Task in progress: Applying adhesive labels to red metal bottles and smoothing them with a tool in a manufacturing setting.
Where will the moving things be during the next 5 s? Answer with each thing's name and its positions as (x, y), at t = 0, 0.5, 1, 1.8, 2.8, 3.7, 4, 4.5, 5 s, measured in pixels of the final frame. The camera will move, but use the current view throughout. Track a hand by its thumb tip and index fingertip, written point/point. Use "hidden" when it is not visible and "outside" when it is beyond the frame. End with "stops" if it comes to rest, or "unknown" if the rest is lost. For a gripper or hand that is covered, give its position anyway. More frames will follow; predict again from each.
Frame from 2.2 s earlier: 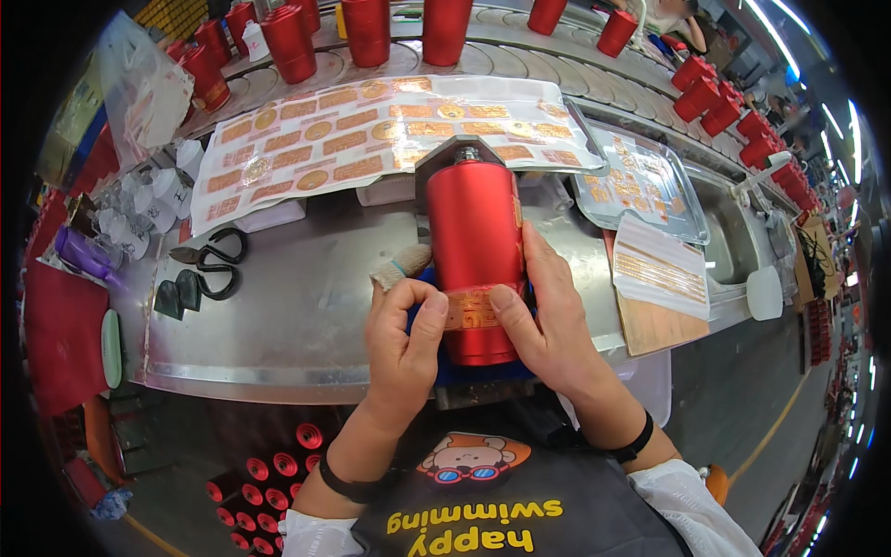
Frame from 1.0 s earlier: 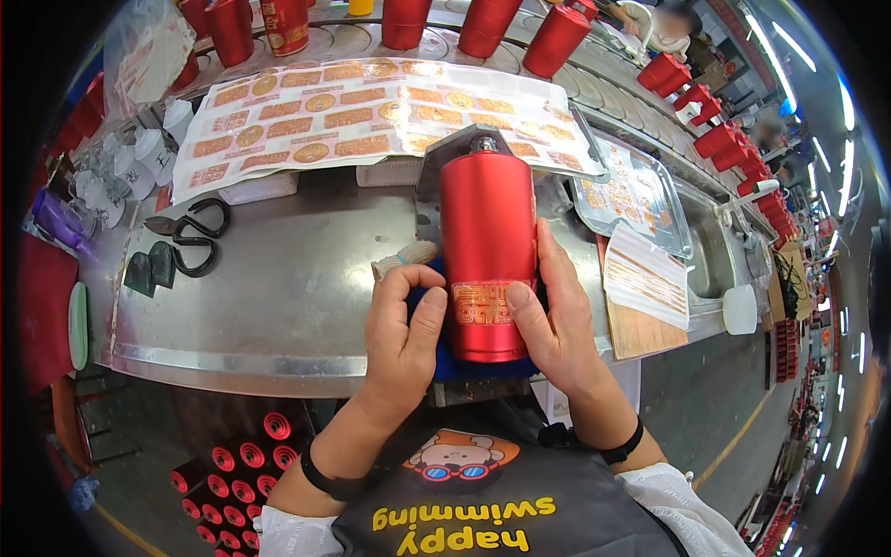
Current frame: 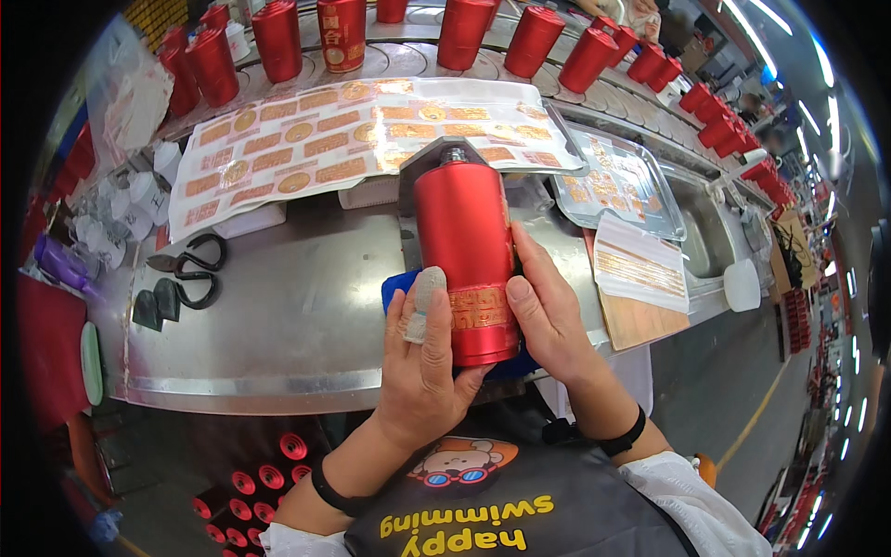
green plastic scraper: hidden hidden hidden hidden (504, 352) (517, 266) (535, 291) stops
left hand: (490, 362)/(438, 289) (464, 354)/(440, 298) (460, 357)/(490, 313) (454, 352)/(488, 285) (468, 354)/(415, 280) (474, 353)/(423, 278) (491, 357)/(508, 306) (473, 357)/(412, 285) (470, 366)/(480, 327)
right hand: (509, 284)/(518, 228) (510, 294)/(513, 235) (509, 297)/(512, 236) (509, 297)/(514, 236) (525, 357)/(511, 338) (523, 269)/(525, 261) (536, 272)/(529, 276) (545, 272)/(533, 272) (543, 280)/(534, 276)

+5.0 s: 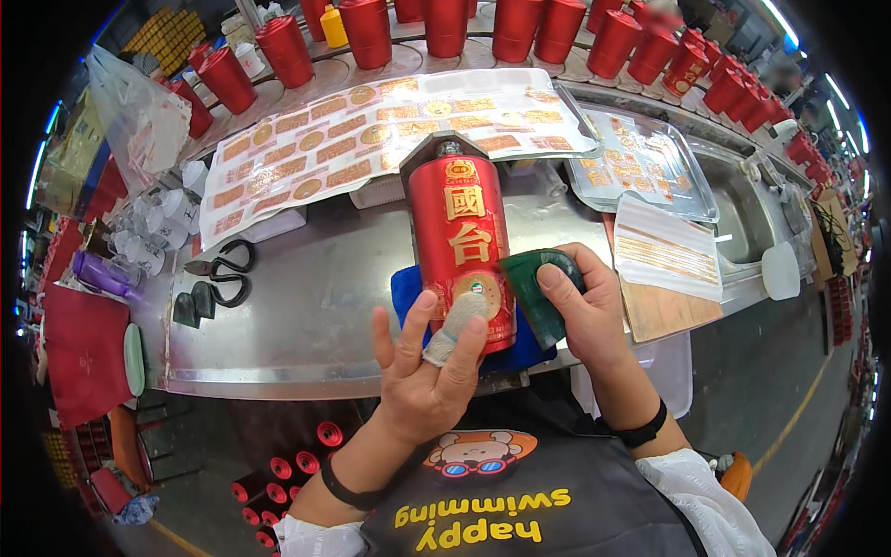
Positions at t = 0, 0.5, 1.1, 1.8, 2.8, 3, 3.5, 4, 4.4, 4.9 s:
green plastic scraper: (537, 287) (470, 322) (541, 294) (549, 256) (510, 237) (518, 231) (535, 251) (537, 246) (546, 265) (551, 277)
gold rectangular label: hidden hidden (496, 295) (463, 298) (466, 296) (472, 294) (479, 293) (486, 291) (478, 295) (486, 294)
left hand: (473, 358)/(473, 319) (450, 365)/(440, 324) (475, 354)/(414, 282) (448, 347)/(404, 275) (447, 308)/(440, 272) (459, 293)/(459, 269) (486, 288)/(484, 277) (479, 344)/(483, 308) (425, 315)/(414, 279) (452, 282)/(419, 240)
right hand: (542, 269)/(536, 265) (509, 336)/(500, 323) (544, 289)/(540, 275) (552, 264)/(540, 221) (493, 246)/(479, 222) (513, 236)/(493, 206) (531, 295)/(522, 285) (501, 300)/(517, 291) (510, 296)/(520, 293) (516, 292)/(525, 291)

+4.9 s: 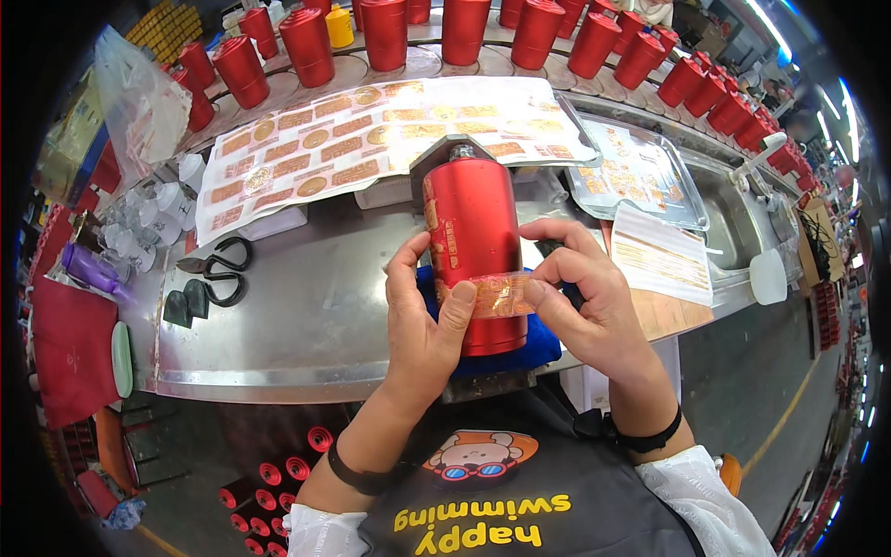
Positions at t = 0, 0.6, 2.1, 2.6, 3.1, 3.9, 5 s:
green plastic scraper: (562, 278) (557, 279) (549, 288) (544, 291) (539, 295) (532, 293) (523, 289)
gold rectangular label: (498, 295) (496, 297) (485, 296) (480, 296) (475, 297) (491, 292) (488, 286)
left hand: (465, 283)/(429, 241) (459, 285)/(428, 237) (472, 299)/(425, 237) (468, 302)/(423, 234) (467, 301)/(417, 235) (486, 345)/(418, 266) (472, 359)/(485, 368)
right hand: (530, 293)/(537, 292) (532, 291)/(535, 296) (522, 292)/(524, 293) (519, 331)/(522, 277) (544, 282)/(542, 264) (541, 282)/(535, 273) (525, 284)/(529, 267)

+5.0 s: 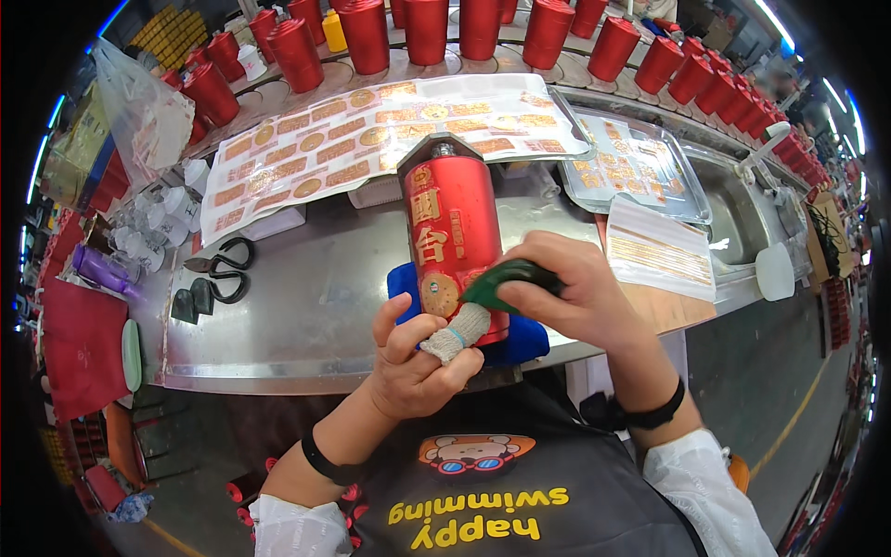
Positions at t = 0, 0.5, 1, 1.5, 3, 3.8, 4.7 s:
green plastic scraper: (507, 283) (511, 275) (521, 274) (488, 309) (512, 345) (532, 297) (511, 366)
gold rectangular label: (475, 280) (475, 280) (476, 281) (476, 282) (505, 284) hidden (499, 285)
left hand: (460, 353)/(470, 362) (476, 370)/(470, 318) (482, 361)/(489, 299) (466, 374)/(471, 343) (466, 344)/(414, 262) (435, 357)/(450, 335) (457, 342)/(412, 278)
right hand: (508, 278)/(512, 261) (515, 258)/(509, 258) (531, 256)/(520, 257) (503, 312)/(502, 288) (524, 363)/(515, 340) (531, 293)/(533, 286) (533, 360)/(523, 336)

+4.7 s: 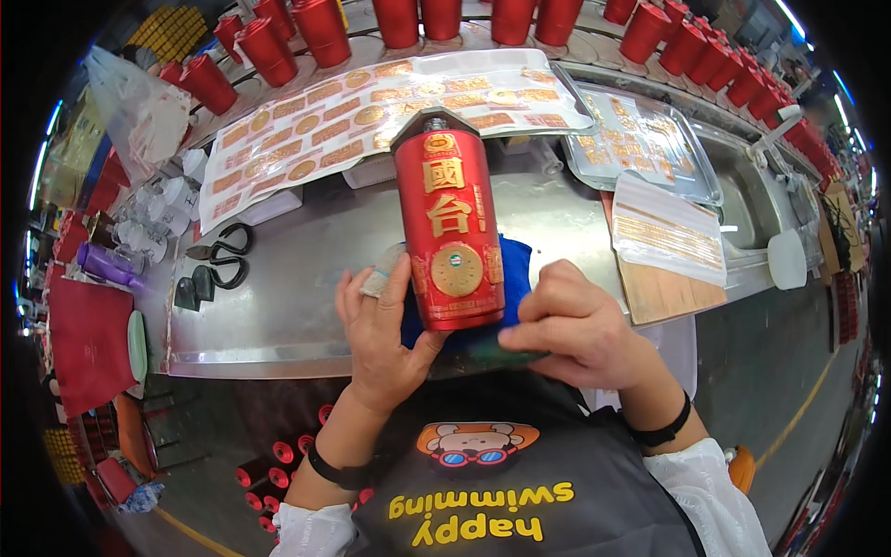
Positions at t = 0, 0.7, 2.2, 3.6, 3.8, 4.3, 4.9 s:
green plastic scraper: (504, 351) (543, 281) hidden (507, 270) stops
left hand: (451, 324)/(403, 258) (431, 332)/(446, 320) (431, 327)/(414, 286) (433, 289)/(406, 241) (434, 288)/(407, 240) unknown
right hand: (529, 344)/(516, 319) (544, 287)/(545, 274) (518, 264)/(502, 225) (484, 290)/(496, 250) stops

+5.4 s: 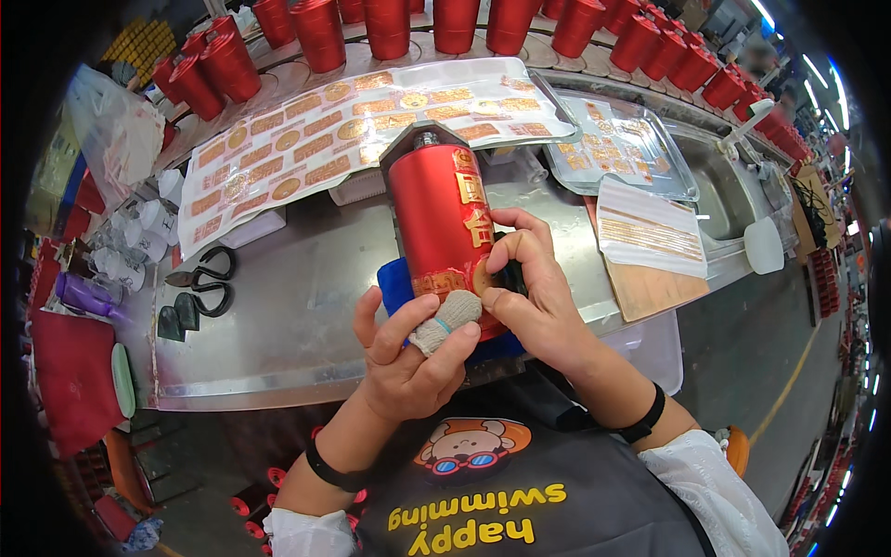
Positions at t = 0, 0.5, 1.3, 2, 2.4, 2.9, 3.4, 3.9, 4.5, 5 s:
red metal bottle: (444, 240) (448, 237) (447, 239) (451, 236) (449, 229) (445, 243) (451, 242) (459, 241) (463, 238) (436, 247)
green plastic scraper: (510, 273) (513, 261) (512, 266) (489, 282) (456, 296) (518, 269) (521, 254) (527, 244) (521, 208) (483, 224)
gold rectangular label: hidden hidden hidden hidden hidden hidden hidden (502, 280) (502, 278) (478, 288)
left hand: (452, 340)/(465, 328) (481, 365)/(478, 310) (443, 357)/(435, 331) (473, 330)/(408, 256) (479, 329)/(410, 255) (476, 340)/(404, 260) (472, 353)/(399, 241) (443, 190)/(444, 139) (492, 352)/(426, 237) (467, 342)/(404, 258)
right hand: (488, 294)/(495, 265) (501, 284)/(497, 270) (506, 278)/(509, 239) (511, 334)/(490, 319) (457, 276)/(463, 252) (519, 258)/(523, 244) (523, 239)/(527, 234) (528, 235)/(529, 232) (508, 222)/(516, 207) (484, 226)/(484, 208)

